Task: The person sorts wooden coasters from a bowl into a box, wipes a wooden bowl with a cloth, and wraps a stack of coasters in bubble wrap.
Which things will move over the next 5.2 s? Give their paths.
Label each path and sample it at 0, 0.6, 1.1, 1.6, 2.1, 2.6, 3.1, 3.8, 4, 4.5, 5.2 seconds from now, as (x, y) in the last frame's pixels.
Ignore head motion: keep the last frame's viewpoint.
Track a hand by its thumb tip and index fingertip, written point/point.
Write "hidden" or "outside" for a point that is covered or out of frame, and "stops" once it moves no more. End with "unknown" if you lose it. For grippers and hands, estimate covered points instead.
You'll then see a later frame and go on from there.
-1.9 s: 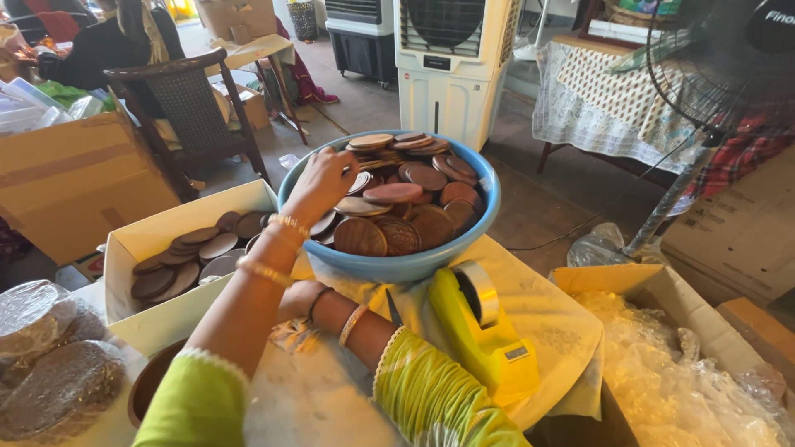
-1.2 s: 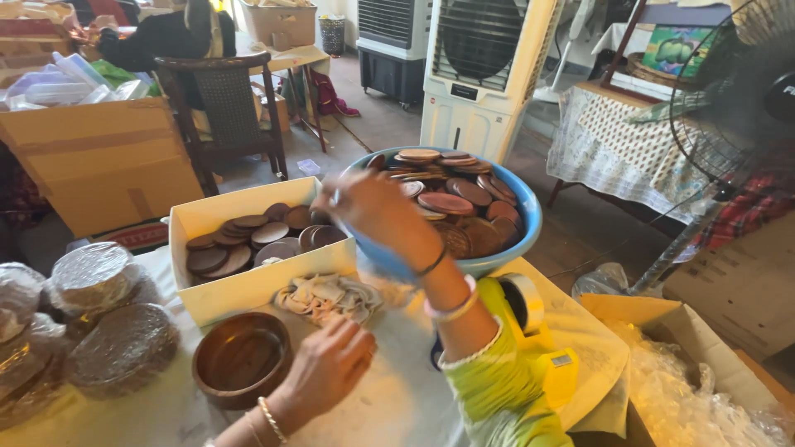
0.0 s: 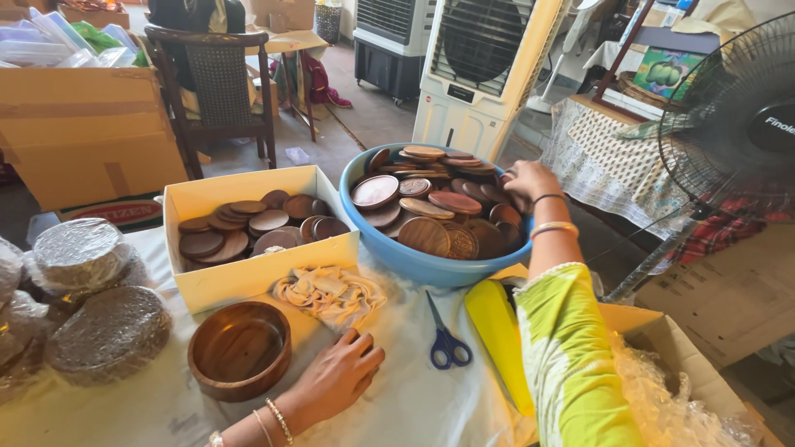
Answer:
reddish wooden coaster: (508, 184) (439, 175) (373, 175) stops
brown rimmed wooden coaster: (486, 187) (465, 174) (434, 178) stops
right hand: (507, 185)/(514, 170) (453, 163)/(454, 144) (474, 159)/(474, 168) (484, 188)/(494, 200) (482, 182)/(492, 193) (480, 189)/(486, 217) (478, 184)/(481, 215) (486, 178)/(492, 195) (492, 194)/(498, 204) (489, 200)/(493, 210) (495, 197)/(493, 191)

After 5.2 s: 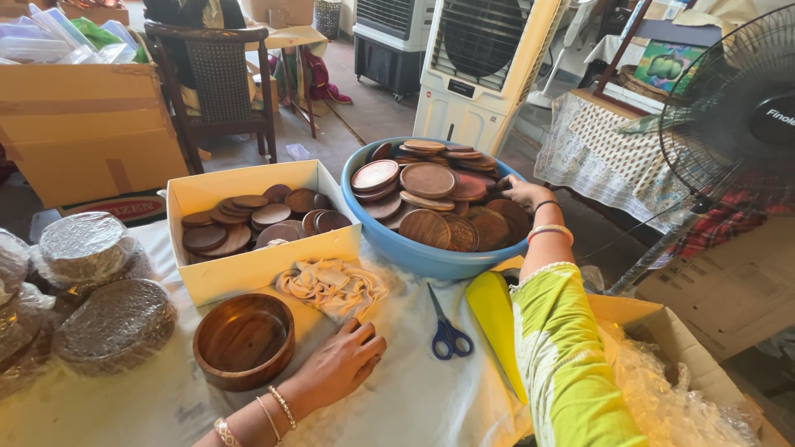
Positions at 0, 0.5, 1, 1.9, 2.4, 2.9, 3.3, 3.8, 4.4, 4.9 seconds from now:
orange-brown wooden coaster: hidden hidden hidden hidden hidden hidden (509, 182) (464, 189) (373, 301) (288, 307)
small dark wooden coaster: hidden hidden hidden hidden hidden hidden (507, 173) (464, 171) (359, 268) (423, 228)
left hand: (375, 361)/(376, 353) (374, 361)/(376, 352) (375, 359)/(375, 351) (375, 359)/(375, 352) (377, 358)/(377, 351) (378, 358)/(379, 350) (379, 354)/(381, 346) (385, 339)/(382, 336) (357, 286)/(355, 258) (287, 295)/(298, 273)
right hand: (498, 194)/(496, 188) (500, 198)/(490, 187) (494, 194)/(485, 187) (498, 198)/(496, 195) (500, 209)/(486, 197) (506, 199)/(497, 185) (523, 173)/(517, 170) (491, 180)/(482, 169) (402, 315)/(371, 280) (416, 241)/(415, 213)

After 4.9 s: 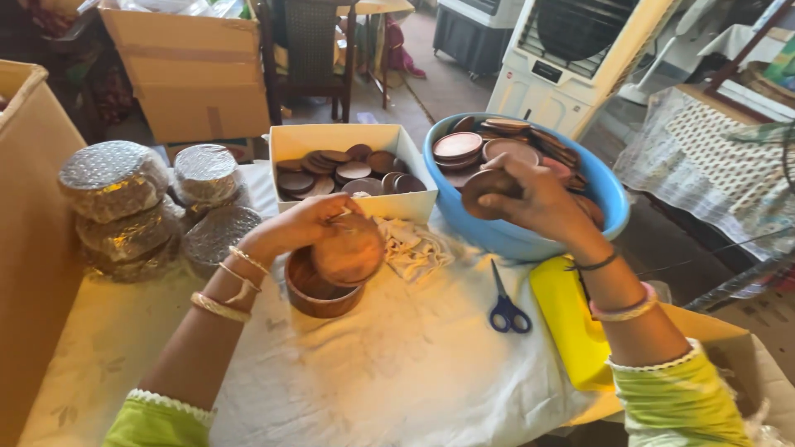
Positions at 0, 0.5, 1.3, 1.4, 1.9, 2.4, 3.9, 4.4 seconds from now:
cream wiping cloth: (410, 248) (410, 248) (410, 248) (410, 248) (410, 248) (410, 248) (415, 228) (381, 203)
orange-brown wooden coaster: (348, 250) (324, 273) (314, 280) (314, 280) (310, 274) (359, 289) (369, 217) (363, 207)
small dark wooden coaster: (491, 194) (513, 175) (622, 166) (618, 175) (593, 196) hidden hidden hidden
left hand: (349, 239)/(362, 220) (328, 263)/(338, 245) (324, 262)/(331, 251) (322, 266)/(328, 250) (313, 256)/(315, 246) (359, 267)/(371, 256) (355, 199)/(364, 184) (362, 200)/(368, 183)
right hand: (481, 206)/(485, 177) (503, 183)/(508, 156) (621, 160)/(636, 145) (619, 171)/(630, 153) (586, 202)/(587, 192) (599, 156)/(598, 151) (415, 202)/(417, 186) (380, 235)/(389, 201)

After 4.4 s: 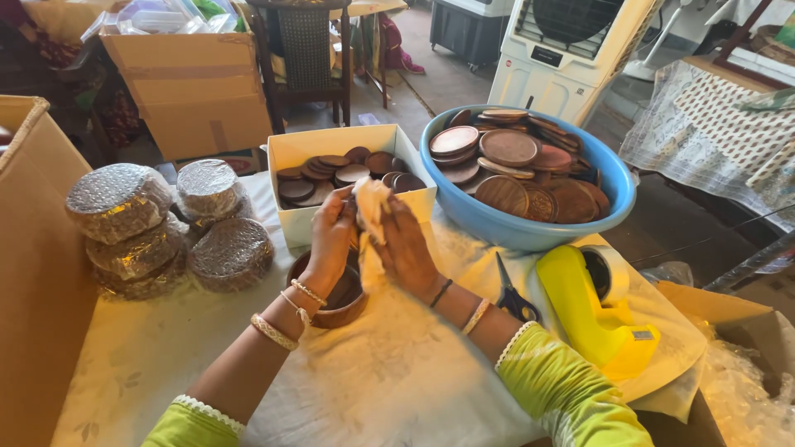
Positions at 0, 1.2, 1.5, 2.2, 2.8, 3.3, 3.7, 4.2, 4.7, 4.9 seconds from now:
cream wiping cloth: (371, 209) (384, 293) (415, 258) (411, 275) (411, 275) (419, 275) (416, 285) (413, 289) stops
orange-brown wooden coaster: (355, 214) (346, 195) (326, 252) (329, 287) (332, 292) (327, 291) (325, 288) (317, 286) (309, 283) (309, 283)
left hand: (354, 206)/(359, 188) (339, 180)/(330, 169) (334, 234)/(341, 218) (338, 266)/(338, 251) (336, 273)/(347, 251) (326, 278)/(327, 278) (326, 271)/(324, 271) (487, 143)/(485, 133) (463, 143)/(447, 132) (465, 138)/(453, 133)
right hand: (372, 241)/(379, 206) (367, 239)/(365, 240) (418, 199)/(415, 204) (398, 229)/(404, 229) (394, 232)/(400, 230) (401, 228)/(402, 216) (392, 262)/(389, 248) (386, 270)/(386, 238) (390, 262)/(389, 238) (385, 259)/(384, 240)

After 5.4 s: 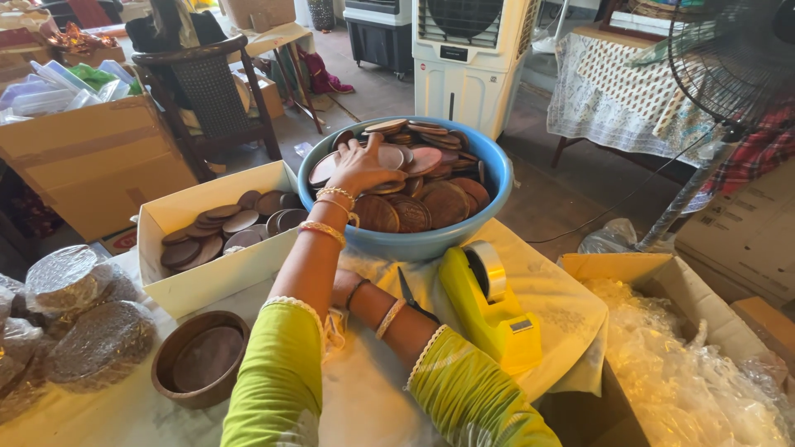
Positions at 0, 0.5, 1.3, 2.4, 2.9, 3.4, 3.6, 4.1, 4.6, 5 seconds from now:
cream wiping cloth: (334, 330) (312, 330) (209, 315) (221, 327) (230, 280) (273, 268) (274, 268) (276, 270) (283, 278) (299, 270)
brown rimmed wooden coaster: (383, 158) (346, 137) hidden (165, 324) (203, 307) (201, 356) (200, 360) (201, 366) (190, 373) (190, 373)
left hand: (405, 179)/(378, 134) (354, 153)/(339, 122) (207, 303)/(226, 273) (203, 313)/(171, 270) (202, 300)/(197, 272) (211, 317)/(223, 307) (214, 329)/(217, 313) (200, 348)/(208, 343) (245, 270)/(243, 260) (342, 178)/(329, 157)
right hand: (291, 321)/(286, 302) (319, 329)/(299, 314) (216, 322)/(204, 278) (233, 344)/(217, 290) (261, 300)/(237, 292) (304, 269)/(277, 260) (304, 271)/(278, 261) (301, 279)/(283, 272) (308, 289)/(286, 277) (308, 287)/(289, 275)

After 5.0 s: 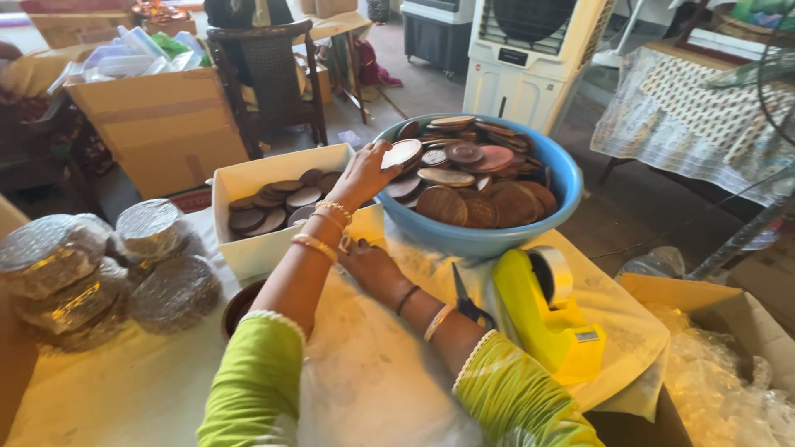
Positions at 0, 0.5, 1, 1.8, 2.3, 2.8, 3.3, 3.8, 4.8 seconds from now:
cream wiping cloth: (347, 248) (344, 253) (341, 257) (323, 226) (323, 208) (357, 233) (352, 249) (343, 257) (337, 271)
reddish wooden coaster: (400, 154) (407, 144) (384, 131) (341, 227) (356, 204) (325, 221) (270, 296) (272, 309) (281, 311)
left hand: (400, 167)/(389, 146) (416, 150)/(401, 144) (365, 130)/(371, 113) (355, 277)/(335, 225) (318, 242)/(325, 233) (311, 237)/(317, 233) (256, 268)/(267, 261) (253, 289)/(263, 280) (276, 335)/(287, 286)
right hand: (353, 265)/(337, 252) (352, 264)/(346, 258) (353, 259)/(341, 246) (340, 263)/(340, 219) (323, 249)/(315, 215) (345, 223)/(346, 200) (348, 224)/(342, 222) (335, 242)/(336, 241) (321, 263)/(329, 253)

